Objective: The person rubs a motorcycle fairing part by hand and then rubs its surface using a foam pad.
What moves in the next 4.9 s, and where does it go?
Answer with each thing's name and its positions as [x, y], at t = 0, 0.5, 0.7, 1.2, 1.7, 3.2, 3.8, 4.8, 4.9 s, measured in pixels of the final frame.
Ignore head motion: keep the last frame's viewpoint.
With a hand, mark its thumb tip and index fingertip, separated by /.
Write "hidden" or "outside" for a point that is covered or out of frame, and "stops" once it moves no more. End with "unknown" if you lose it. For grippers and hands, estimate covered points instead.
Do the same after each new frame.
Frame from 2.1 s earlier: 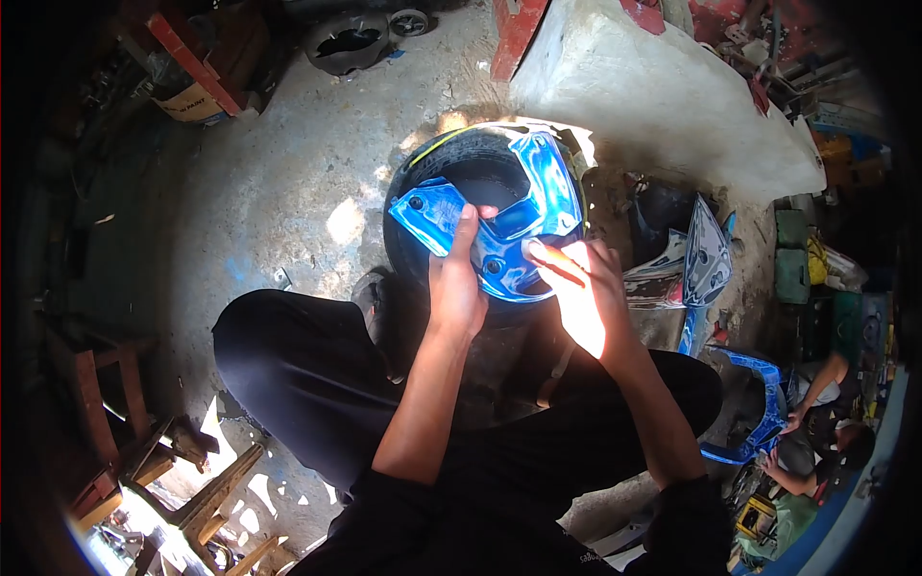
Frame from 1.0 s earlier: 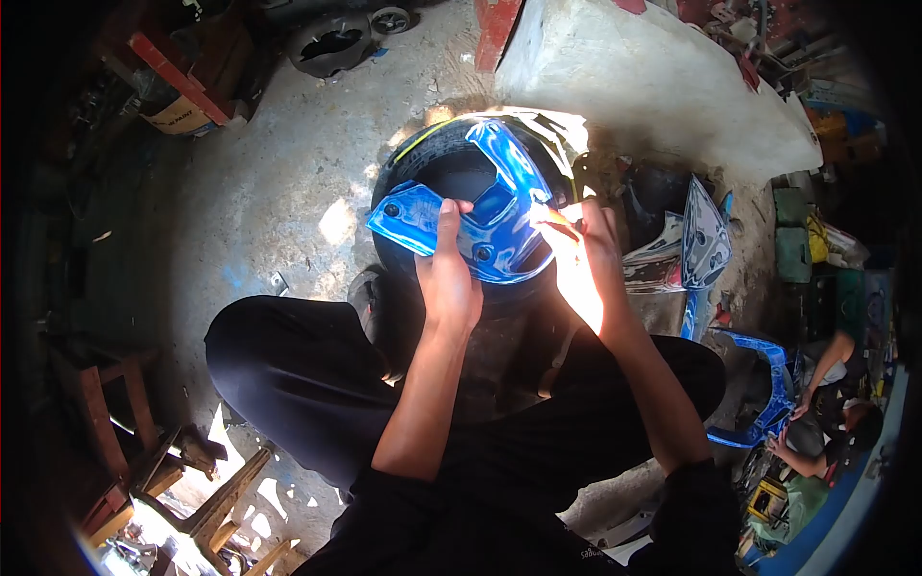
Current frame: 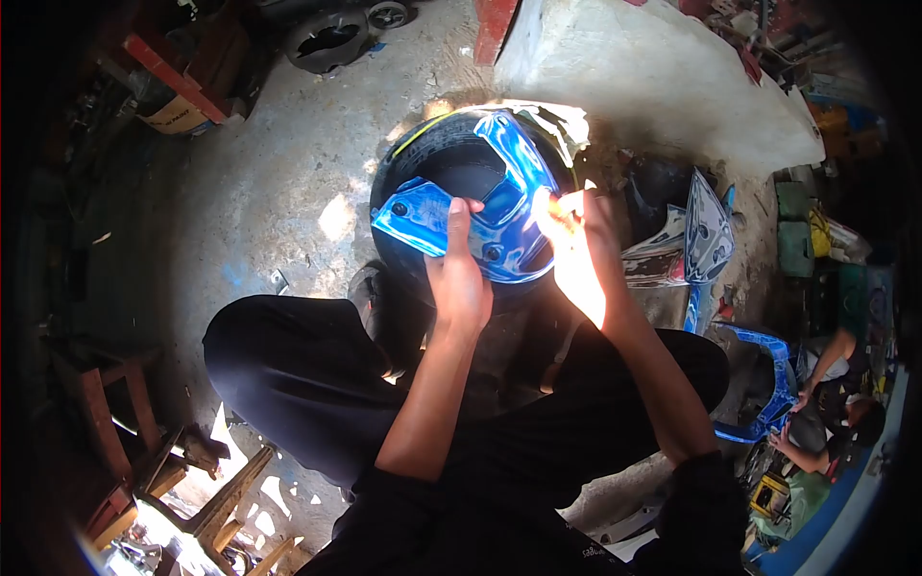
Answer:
blue U-shaped motorcycle fairing part: [506, 236] [512, 243] [515, 245] [508, 254] [504, 253] [504, 254] [506, 250] [467, 224] [468, 230]
small pale foam sanding pad: [550, 206] [550, 206] [560, 198] [535, 218] [533, 215] [563, 183] [568, 185] [524, 217] [519, 220]
left hand: [455, 205]/[470, 208] [461, 206]/[477, 212] [466, 207]/[481, 211] [456, 208]/[475, 213] [445, 206]/[468, 213] [446, 206]/[466, 214] [444, 210]/[462, 218] [415, 209]/[437, 216] [416, 208]/[439, 212]
right hand: [547, 218]/[550, 212] [549, 218]/[558, 214] [560, 211]/[566, 203] [555, 230]/[558, 215] [554, 226]/[542, 215] [575, 211]/[559, 189] [559, 210]/[577, 157] [489, 295]/[472, 262] [507, 263]/[497, 229]

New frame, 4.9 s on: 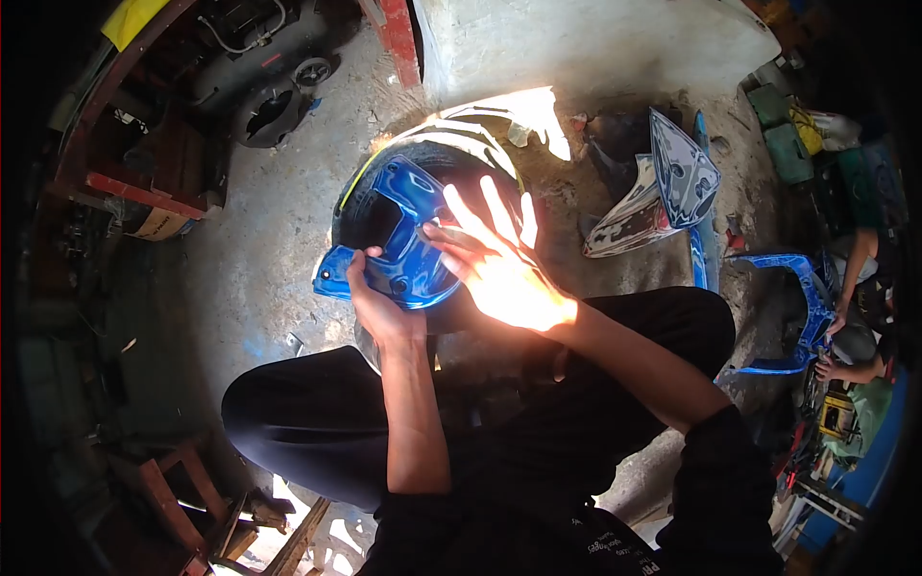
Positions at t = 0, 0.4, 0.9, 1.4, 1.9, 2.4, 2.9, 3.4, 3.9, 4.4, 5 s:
blue U-shaped motorcycle fairing part: [406, 259] [409, 264] [422, 259] [436, 263] [435, 262] [424, 257] [435, 260] [442, 223] [448, 179] [435, 171] [441, 136]
small pale foam sanding pad: [445, 235] [418, 295] hidden hidden hidden [444, 254] [447, 244] [456, 220] [463, 188] [452, 190] [452, 138]
left hand: [354, 255]/[374, 253] [361, 255]/[382, 252] [370, 253]/[390, 252] [364, 252]/[387, 248] [377, 247]/[393, 244] [365, 252]/[383, 245] [373, 255]/[388, 253] [385, 205]/[402, 202] [393, 150]/[412, 158] [383, 145]/[399, 150] [391, 119]/[407, 128]
right hand: [445, 279]/[428, 250] [445, 325]/[414, 300] [445, 312]/[424, 300] [478, 229]/[449, 213] [488, 212]/[470, 195] [461, 283]/[431, 268] [458, 275]/[429, 259] [474, 250]/[439, 232] [474, 245]/[432, 208] [472, 224]/[436, 192] [455, 176]/[444, 134]

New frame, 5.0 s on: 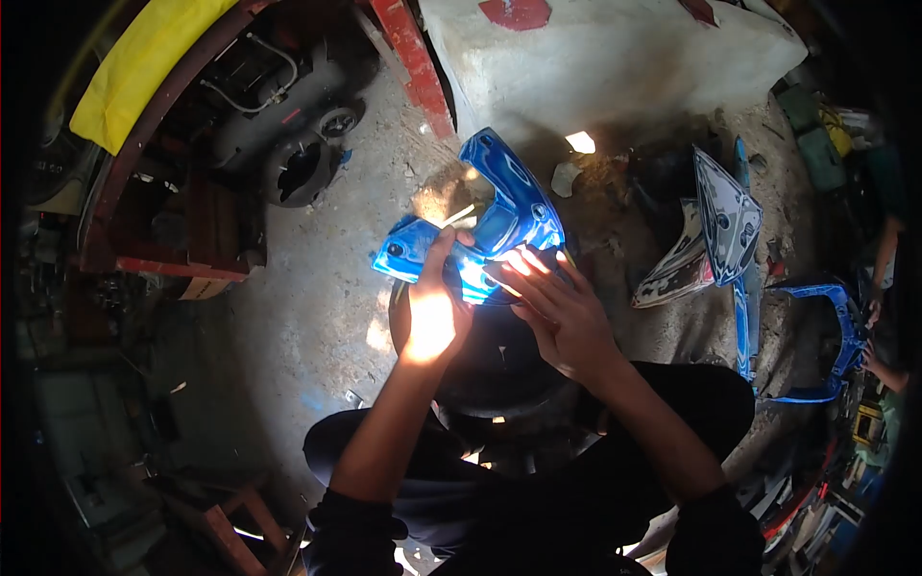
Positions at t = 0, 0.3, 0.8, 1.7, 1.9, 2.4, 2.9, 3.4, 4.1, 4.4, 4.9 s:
blue U-shaped motorcycle fairing part: [497, 253] [518, 276] [500, 289] [478, 281] [478, 282] [482, 279] [478, 285] [466, 287] [477, 285] [471, 286] [475, 294]
small pale foam sanding pad: [511, 269] [541, 280] [519, 303] [508, 285] [488, 321] [494, 320] [502, 297] [489, 293] [499, 283] [494, 309] [511, 262]
left hand: [442, 237]/[460, 244] [479, 263]/[482, 255] [432, 260]/[453, 267] [416, 248]/[435, 256] [419, 246]/[438, 256] [420, 240]/[438, 243] [409, 245]/[430, 255] [399, 249]/[411, 248] [404, 250]/[416, 246] [404, 249]/[414, 246] [395, 255]/[407, 246]
right hand: [517, 310]/[504, 268] [543, 326]/[532, 285] [534, 342]/[505, 310] [518, 327]/[483, 292] [512, 342]/[475, 329] [526, 341]/[484, 324] [524, 325]/[490, 296] [508, 319]/[476, 297] [515, 326]/[487, 307] [504, 342]/[476, 320] [527, 299]/[503, 268]

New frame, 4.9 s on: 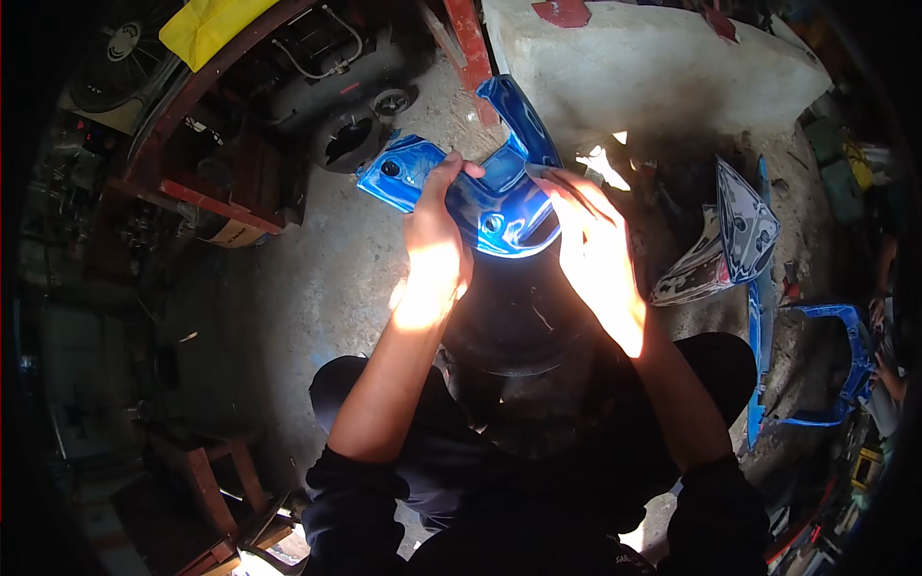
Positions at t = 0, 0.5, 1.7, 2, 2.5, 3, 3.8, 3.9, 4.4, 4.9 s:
blue U-shaped motorcycle fairing part: [511, 204] [500, 200] [492, 188] [497, 190] [495, 187] [491, 195] [512, 229] [523, 233] stops
small pale foam sanding pad: [545, 176] [506, 220] [498, 221] [488, 229] [527, 193] [521, 199] [551, 180] [574, 170] [569, 178] [527, 222]
left hand: [450, 159]/[459, 157] [438, 163]/[456, 163] [423, 166]/[440, 168] [430, 176]/[446, 179] [424, 184]/[437, 181] [428, 194]/[442, 188] [444, 165]/[474, 184] [448, 167]/[476, 187] [454, 159]/[485, 188] [417, 146]/[510, 168]
right hand: [556, 213]/[538, 177] [524, 259]/[505, 235] [515, 260]/[494, 229] [506, 276]/[483, 239] [533, 240]/[515, 203] [525, 245]/[504, 212] [558, 217]/[546, 189] [573, 203]/[560, 175] [573, 216]/[559, 184] [525, 269]/[504, 240]

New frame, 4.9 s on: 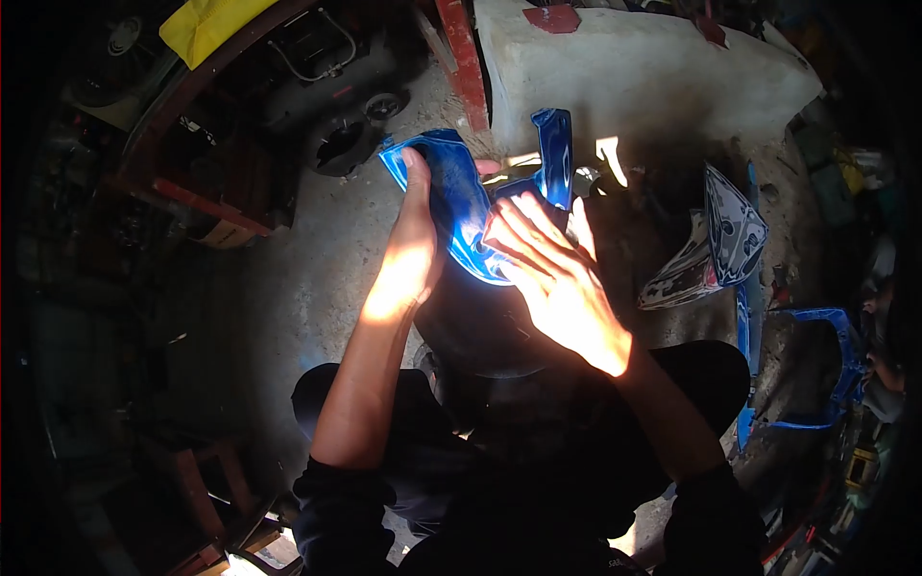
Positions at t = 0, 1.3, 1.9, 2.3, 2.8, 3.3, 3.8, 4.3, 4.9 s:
blue U-shaped motorcycle fairing part: [501, 235] [507, 269] [492, 255] [494, 267] [563, 226] [564, 228] [577, 222] [577, 215] [588, 218]
small pale foam sanding pad: [511, 222] [503, 209] [502, 217] [513, 245] [536, 229] [500, 186] [537, 200] [516, 197] [548, 204]
left hand: [404, 144]/[495, 168] [444, 187]/[522, 182] [377, 180]/[456, 161] [384, 191]/[455, 172] [561, 281]/[540, 212] [534, 227]/[511, 181] [560, 250]/[557, 208] [537, 228]/[513, 184] [542, 237]/[557, 222]
right hand: [509, 268]/[489, 239] [502, 247]/[490, 221] [493, 292]/[491, 235] [576, 217]/[598, 188] [590, 201]/[566, 186] [632, 191]/[586, 182] [628, 190]/[594, 180] [640, 180]/[602, 165] [647, 186]/[609, 164]

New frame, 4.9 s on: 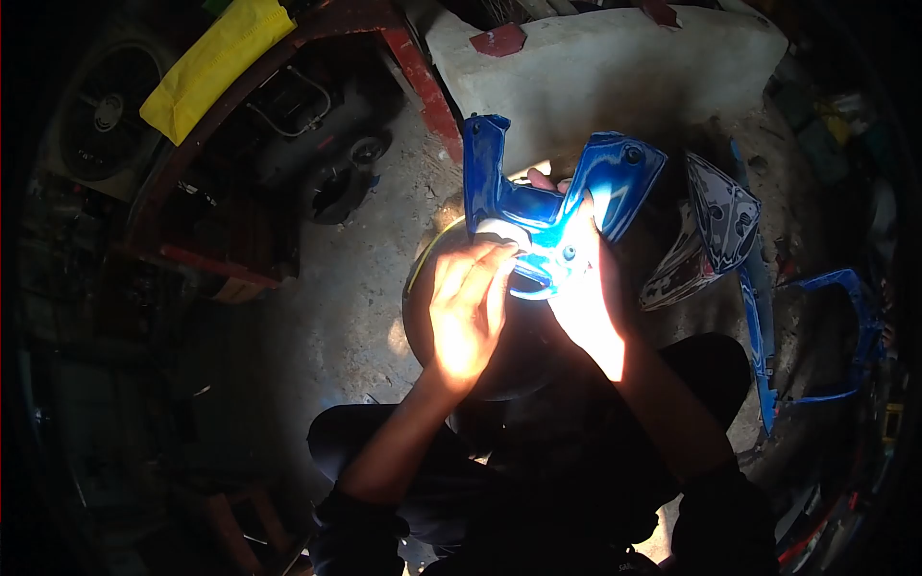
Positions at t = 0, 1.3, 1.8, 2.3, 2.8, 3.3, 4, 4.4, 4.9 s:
blue U-shaped motorcycle fairing part: [539, 242] [538, 237] [540, 226] [535, 225] [530, 224] [530, 218] [526, 222] [517, 239] [474, 164]
small pale foam sanding pad: [501, 235] [502, 223] [518, 233] [515, 237] [515, 237] [511, 223] [509, 234] [469, 213] [429, 149]
left hand: [502, 267]/[511, 250] [506, 247]/[515, 232] [518, 253]/[526, 241] [514, 256]/[522, 246] [513, 257]/[520, 245] [508, 253]/[518, 236] [511, 261]/[518, 244] [477, 232]/[480, 216] [439, 167]/[438, 150]
right hand: [590, 198]/[552, 184] [598, 202]/[560, 186] [591, 196]/[557, 180] [585, 191]/[558, 183] [577, 192]/[551, 185] [579, 189]/[550, 183] [582, 194]/[547, 190] [569, 197]/[537, 192] [509, 108]/[481, 116]

